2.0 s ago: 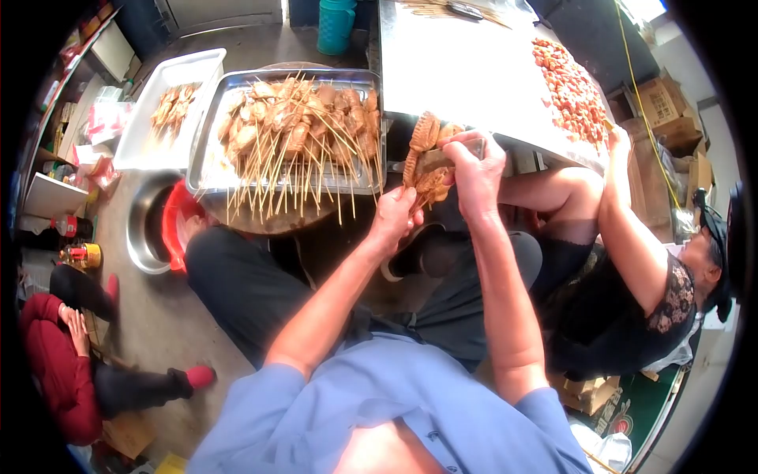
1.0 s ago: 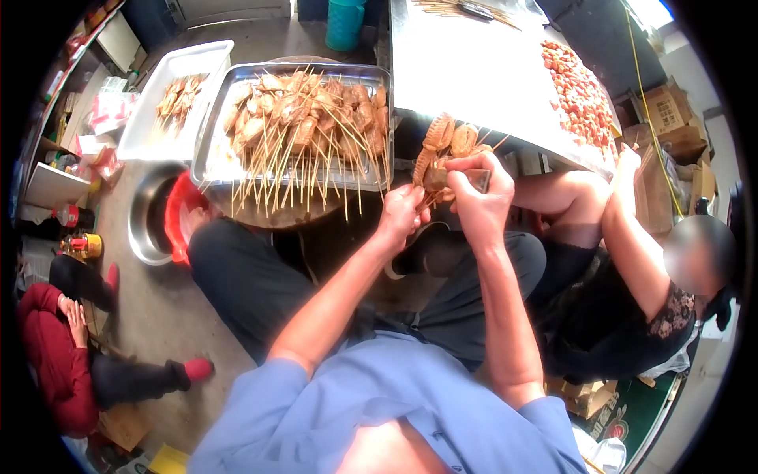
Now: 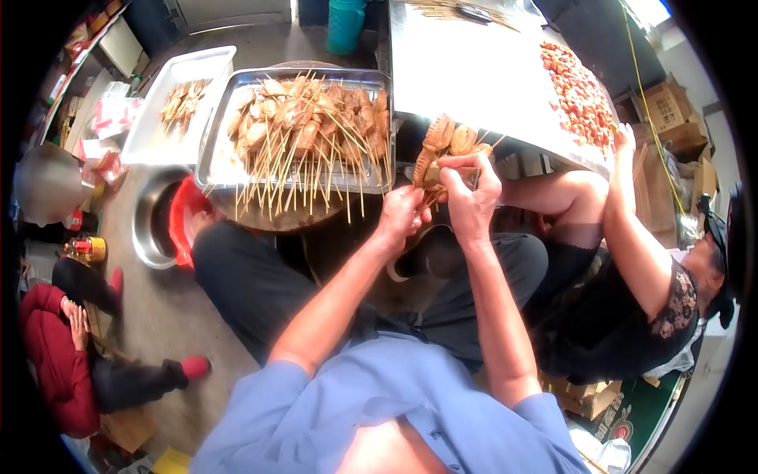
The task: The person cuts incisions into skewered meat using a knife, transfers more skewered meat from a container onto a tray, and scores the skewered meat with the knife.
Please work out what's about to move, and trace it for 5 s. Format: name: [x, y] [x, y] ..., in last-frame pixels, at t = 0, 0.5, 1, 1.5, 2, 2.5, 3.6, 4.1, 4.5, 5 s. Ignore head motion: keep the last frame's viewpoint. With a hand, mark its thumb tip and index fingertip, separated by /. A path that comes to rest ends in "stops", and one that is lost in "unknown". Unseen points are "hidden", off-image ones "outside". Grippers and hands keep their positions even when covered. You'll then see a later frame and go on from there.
wooden-handled knife: [441, 174] [498, 214] [439, 249] [400, 255] [405, 254] [392, 272] [404, 273] [400, 276] [400, 274] [413, 272]
large bunch of chicken wing skewers: [442, 153] [397, 153] [146, 101] [172, 97] [173, 103] [159, 106] hidden hidden hidden hidden
single chicken wing skewer: hidden hidden hidden hidden hidden hidden [274, 117] [285, 114] [284, 110] [370, 144]
left hand: [421, 190]/[429, 196] [390, 191]/[394, 202] [149, 129]/[155, 133] [160, 115]/[166, 113] [168, 118]/[161, 117] [224, 137]/[219, 139] [285, 133]/[273, 133] [280, 130]/[271, 136] [274, 133]/[268, 142] [369, 169]/[387, 183]
right hand: [448, 168]/[450, 163] [561, 224]/[556, 216] [481, 242]/[483, 234] [417, 246]/[420, 242] [393, 254]/[397, 250] [391, 267]/[391, 265] [404, 266]/[407, 264] [402, 267]/[405, 266] [401, 267]/[404, 264] [422, 262]/[424, 260]

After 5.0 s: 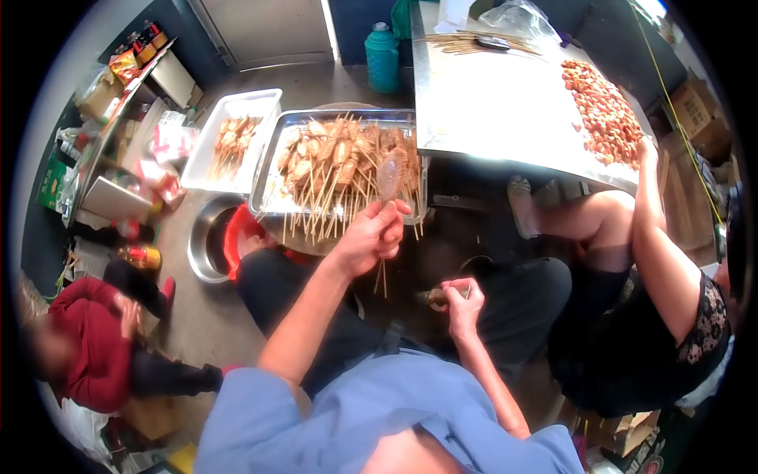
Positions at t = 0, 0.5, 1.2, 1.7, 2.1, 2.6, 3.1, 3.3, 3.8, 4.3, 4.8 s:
wooden-handled knife: [439, 296] [518, 251] [510, 206] [506, 203] [501, 202] [494, 191] [481, 150] [482, 149] [464, 155] [461, 141] [464, 169]
single chicken wing skewer: [390, 180] [450, 171] [452, 177] [453, 182] [453, 181] [454, 182] [455, 183] [460, 184] [444, 176] [455, 177] [456, 182]
left hand: [390, 201]/[406, 214] [448, 191]/[453, 204] unknown
right hand: [447, 287]/[450, 286] [545, 259]/[551, 258] [542, 221]/[552, 219] [534, 215]/[544, 212] [531, 212]/[541, 209] [517, 193]/[523, 189] [487, 122]/[491, 124] [483, 118]/[488, 118] [469, 131]/[474, 132] [456, 108]/[463, 110] [470, 157]/[472, 160]

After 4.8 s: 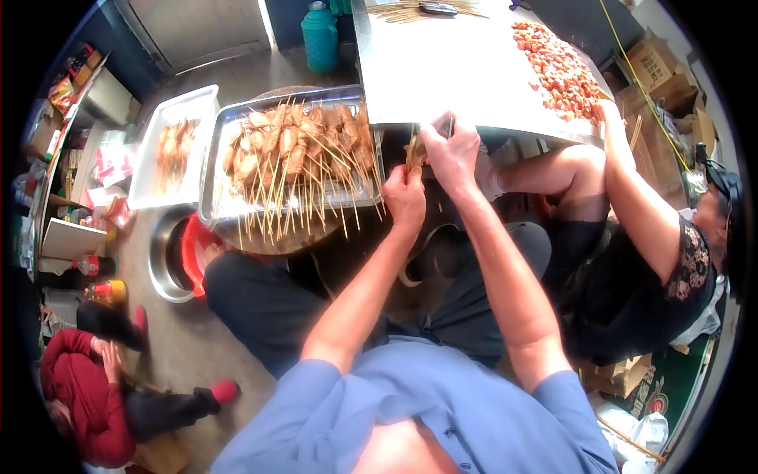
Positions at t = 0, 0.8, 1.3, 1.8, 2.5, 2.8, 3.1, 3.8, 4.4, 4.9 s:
wooden-handled knife: [424, 140] [426, 149] [431, 154] [431, 155] [463, 240] [431, 251] [419, 259] [415, 272] stops
single chicken wing skewer: [415, 154] [410, 148] [412, 144] [411, 142] [198, 116] [154, 146] [188, 132] hidden hidden hidden
left hand: [417, 167]/[419, 171] [407, 162]/[412, 169] [410, 160]/[414, 166] [410, 160]/[413, 165] [204, 142]/[206, 139] [157, 161]/[160, 156] [182, 145]/[188, 142] [267, 164]/[255, 183] [261, 163]/[258, 169] [233, 176]/[238, 184]
right hand: [429, 126]/[431, 129] [440, 143]/[443, 141] [456, 155]/[460, 153] [454, 154]/[457, 149] [503, 235]/[504, 230] [467, 240]/[470, 236] [447, 244]/[450, 243] [432, 258]/[433, 258] stops

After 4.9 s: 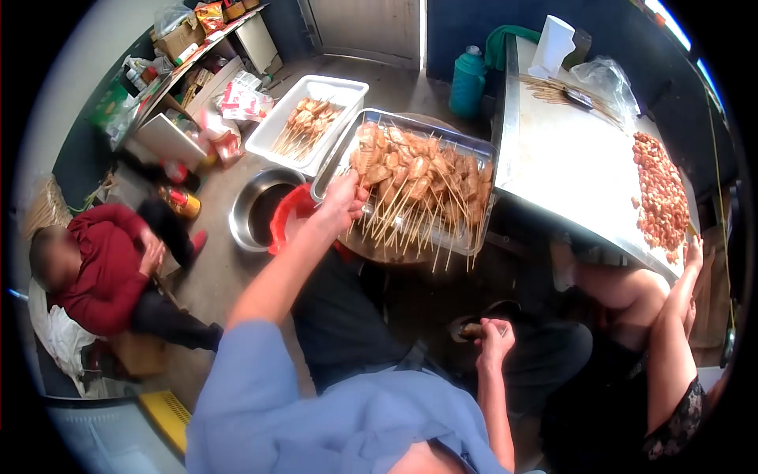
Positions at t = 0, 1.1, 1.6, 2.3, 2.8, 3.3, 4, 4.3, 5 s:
wooden-handled knife: [470, 331] [473, 332] [494, 327] [574, 292] [579, 261] [581, 257] [577, 255] [576, 256] [571, 283]
small bunch of chicken wing skewers: [365, 152] [486, 195] [530, 214] [529, 213] [529, 213] [527, 213] [527, 203] [527, 201] [514, 220]
left hand: [362, 174]/[363, 182] [464, 241]/[459, 226] [500, 239]/[503, 244] [507, 249]/[501, 237] [505, 251]/[502, 237] [497, 248]/[494, 244] [511, 216]/[510, 219] [516, 214]/[511, 216] [505, 262]/[504, 269]
right hand: [488, 323]/[490, 322] [487, 323]/[489, 324] [511, 329]/[515, 327] [595, 316]/[602, 316] [602, 281]/[609, 281] [602, 272]/[608, 275] [598, 271]/[605, 275] [595, 275]/[602, 277] [596, 302]/[604, 303]

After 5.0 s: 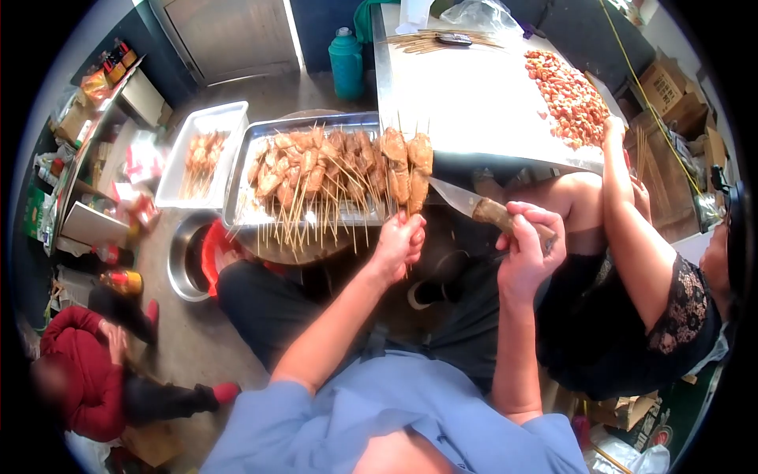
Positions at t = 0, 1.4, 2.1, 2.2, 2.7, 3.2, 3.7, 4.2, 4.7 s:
wooden-handled knife: [483, 209] [468, 188] [460, 176] [461, 170] [447, 146] [467, 169] [451, 183] [480, 219] [469, 217]
small bunch of chicken wing skewers: [407, 173] [419, 190] [419, 191] [420, 191] [423, 189] stops
left hand: [419, 216]/[420, 223] [422, 233]/[423, 239] [423, 233]/[422, 237] [422, 232]/[422, 236] [427, 230]/[426, 235] stops
right hand: [520, 217]/[529, 215] [492, 199]/[502, 197] [478, 172]/[481, 169] [467, 163]/[470, 161] [447, 127]/[450, 128] [484, 155]/[483, 155] [468, 179]/[469, 175] [513, 228]/[522, 226] [498, 218]/[505, 216]

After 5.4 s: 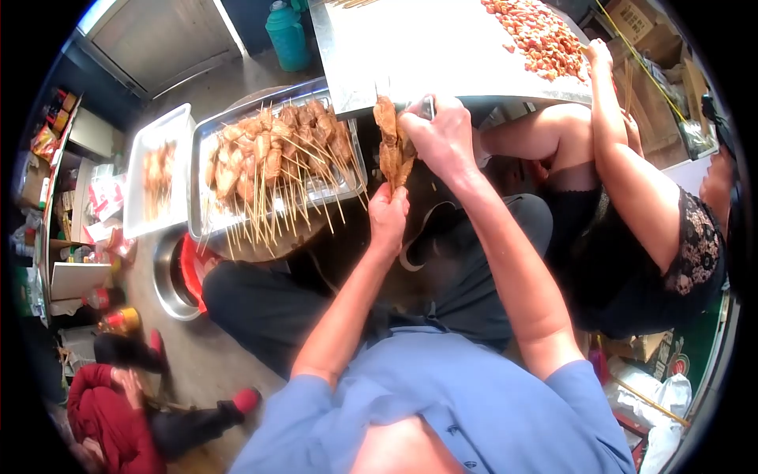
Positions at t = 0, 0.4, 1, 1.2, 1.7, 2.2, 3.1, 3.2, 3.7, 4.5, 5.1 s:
wooden-handled knife: [410, 140] [417, 163] [416, 173] [414, 178] [418, 182] [439, 176] [429, 126] [427, 126] [404, 99] [401, 116] [397, 130]
right hand: [411, 117]/[417, 115] [434, 158]/[437, 155] [436, 167]/[436, 164] [436, 174]/[437, 171] [444, 178]/[443, 173] [466, 163]/[466, 158] [466, 126]/[473, 118] [464, 126]/[471, 119] [415, 82]/[417, 78] [423, 93]/[419, 90] [416, 119]/[414, 113]

